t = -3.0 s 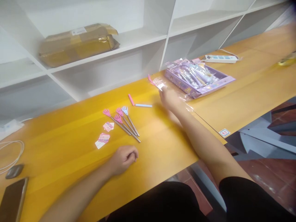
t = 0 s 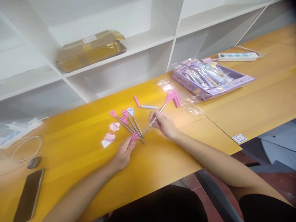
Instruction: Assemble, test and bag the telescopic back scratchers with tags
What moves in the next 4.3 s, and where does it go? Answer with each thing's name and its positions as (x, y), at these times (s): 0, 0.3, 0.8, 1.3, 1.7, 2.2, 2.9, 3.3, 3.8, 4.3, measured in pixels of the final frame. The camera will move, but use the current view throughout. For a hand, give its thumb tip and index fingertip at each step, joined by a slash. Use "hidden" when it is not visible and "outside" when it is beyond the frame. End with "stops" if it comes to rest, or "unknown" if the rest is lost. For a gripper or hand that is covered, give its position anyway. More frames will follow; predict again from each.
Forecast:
pink telescopic back scratcher: (159, 113) (157, 116) (152, 118) (152, 120) (140, 119) (137, 120) (137, 124) (136, 128) (136, 132) (136, 135)
pink handle sleeve: (134, 138) (136, 138) (132, 136) (132, 137) (120, 133) (118, 131) (119, 133) (120, 135) (123, 137) (125, 139)
left hand: (133, 142)/(138, 139) (134, 142)/(139, 134) (131, 139)/(135, 132) (130, 139)/(135, 133) (122, 134)/(124, 130) (120, 133)/(121, 130) (120, 134)/(120, 132) (122, 136)/(122, 134) (124, 139)/(125, 136) (125, 141)/(127, 137)
right hand: (156, 112)/(151, 120) (152, 115)/(149, 121) (147, 120)/(145, 126) (146, 122)/(142, 129) (159, 100)/(159, 109) (151, 109)/(152, 111) (151, 112)/(153, 116) (148, 119)/(150, 121) (143, 126)/(143, 126) (142, 129)/(142, 128)

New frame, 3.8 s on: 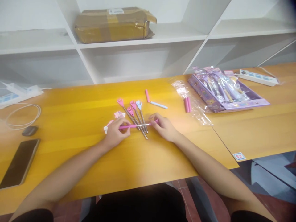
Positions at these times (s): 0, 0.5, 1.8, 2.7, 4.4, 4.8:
pink telescopic back scratcher: (142, 125) (141, 127) (138, 106) (124, 98) (160, 64) (145, 65)
pink handle sleeve: (128, 126) (129, 129) (107, 108) hidden (41, 79) (26, 74)
left hand: (128, 128)/(130, 126) (129, 131)/(132, 128) (113, 110)/(114, 105) (117, 102)/(114, 103) (48, 76)/(48, 80) (48, 73)/(35, 79)
right hand: (151, 121)/(150, 120) (148, 123)/(148, 122) (157, 109)/(153, 104) (141, 94)/(136, 99) (252, 56)/(256, 48) (231, 62)/(235, 52)

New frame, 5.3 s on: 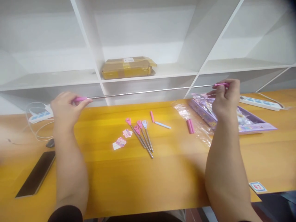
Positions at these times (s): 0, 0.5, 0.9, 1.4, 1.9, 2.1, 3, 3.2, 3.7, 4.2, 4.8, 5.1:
pink telescopic back scratcher: (150, 91) (145, 94) (145, 94) (138, 111) (137, 111) (137, 111) (134, 99) (136, 97) (145, 95) (152, 95) (149, 95) (147, 95)
pink handle sleeve: (79, 99) (92, 99) (94, 99) (129, 111) (128, 111) (127, 110) (106, 99) (76, 100) (85, 99) (87, 99) (83, 100) (82, 100)
left hand: (90, 98)/(82, 103) (99, 96)/(93, 102) (103, 97)/(99, 101) (135, 109)/(128, 112) (135, 112)/(129, 115) (134, 112)/(128, 115) (110, 100)/(110, 102) (86, 99)/(85, 102) (94, 99)/(93, 100) (98, 101)/(96, 103) (98, 101)/(92, 103) (98, 101)/(93, 104)
right hand: (220, 87)/(218, 83) (200, 89)/(197, 88) (195, 91)/(192, 91) (147, 107)/(146, 112) (144, 114)/(145, 116) (143, 115)/(144, 116) (160, 103)/(157, 104) (191, 97)/(187, 98) (205, 95)/(204, 93) (212, 95)/(210, 94) (210, 95)/(209, 94) (208, 95)/(206, 94)

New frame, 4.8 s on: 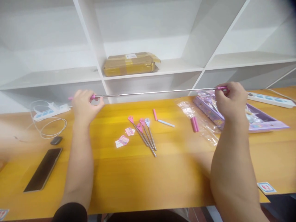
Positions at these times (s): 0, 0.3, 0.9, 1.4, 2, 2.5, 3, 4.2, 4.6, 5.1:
pink telescopic back scratcher: (153, 93) (151, 93) (147, 95) (144, 95) (141, 101) (139, 112) (137, 113) (134, 112) (136, 111) (132, 97)
pink handle sleeve: (86, 97) (85, 98) (91, 99) (82, 100) (98, 107) (115, 114) (113, 112) (108, 108) (111, 107) (76, 101)
left hand: (101, 99)/(95, 101) (101, 99)/(95, 102) (111, 99)/(106, 103) (109, 100)/(109, 103) (122, 104)/(125, 107) (136, 114)/(137, 118) (135, 114)/(134, 118) (130, 112)/(133, 115) (134, 111)/(136, 114) (100, 99)/(102, 103)
right hand: (217, 92)/(216, 91) (215, 93)/(213, 91) (200, 94)/(198, 93) (198, 94)/(197, 94) (176, 98)/(174, 99) (148, 115)/(146, 115) (145, 116)/(144, 117) (142, 114)/(141, 116) (145, 113)/(143, 114) (178, 98)/(174, 100)

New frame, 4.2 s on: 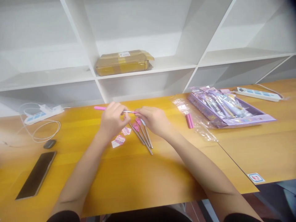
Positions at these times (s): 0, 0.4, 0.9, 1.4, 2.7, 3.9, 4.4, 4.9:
pink telescopic back scratcher: (128, 112) (131, 110) (126, 97) (143, 93) (145, 92) (142, 100) (136, 117) (154, 119)
pink handle sleeve: (101, 109) (104, 108) (68, 103) (68, 103) (62, 103) (86, 114) (120, 122) (145, 127)
left hand: (124, 112)/(127, 115) (128, 111)/(131, 114) (93, 100)/(95, 104) (94, 100)/(95, 103) (92, 98)/(96, 100) (119, 108)/(123, 103) unknown
right hand: (137, 114)/(136, 115) (139, 112)/(137, 114) (172, 96)/(168, 98) (205, 88)/(203, 84) (217, 86)/(216, 82) (182, 90)/(183, 91) (143, 119)/(139, 120) (166, 98)/(160, 97)

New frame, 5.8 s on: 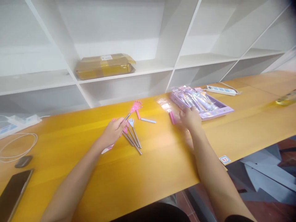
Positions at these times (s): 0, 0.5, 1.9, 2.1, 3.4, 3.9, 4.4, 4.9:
pink telescopic back scratcher: (127, 117) (130, 119) (129, 117) (133, 127) (152, 127) (139, 141) (140, 141) (139, 143)
pink handle sleeve: (120, 126) (123, 124) (125, 125) (128, 146) (144, 140) (154, 139) hidden hidden
clear plastic bag: (180, 122) (177, 120) (192, 97) (164, 100) (89, 148) (98, 156) (102, 146) (104, 147)
pink handle sleeve: (174, 117) (170, 116) (163, 120) stops
left hand: (127, 120)/(125, 128) (129, 123)/(128, 130) (131, 123)/(133, 117) (136, 133)/(140, 133) (107, 145)/(104, 146) (115, 146)/(112, 148) (118, 142)/(118, 141) (123, 147)/(124, 145)
right hand: (180, 109)/(181, 109) (172, 121)/(173, 119) (202, 100)/(199, 102) (175, 109)/(174, 109) (153, 122)/(148, 129) (132, 143)/(136, 147) (134, 142)/(137, 147) (133, 145)/(135, 148)

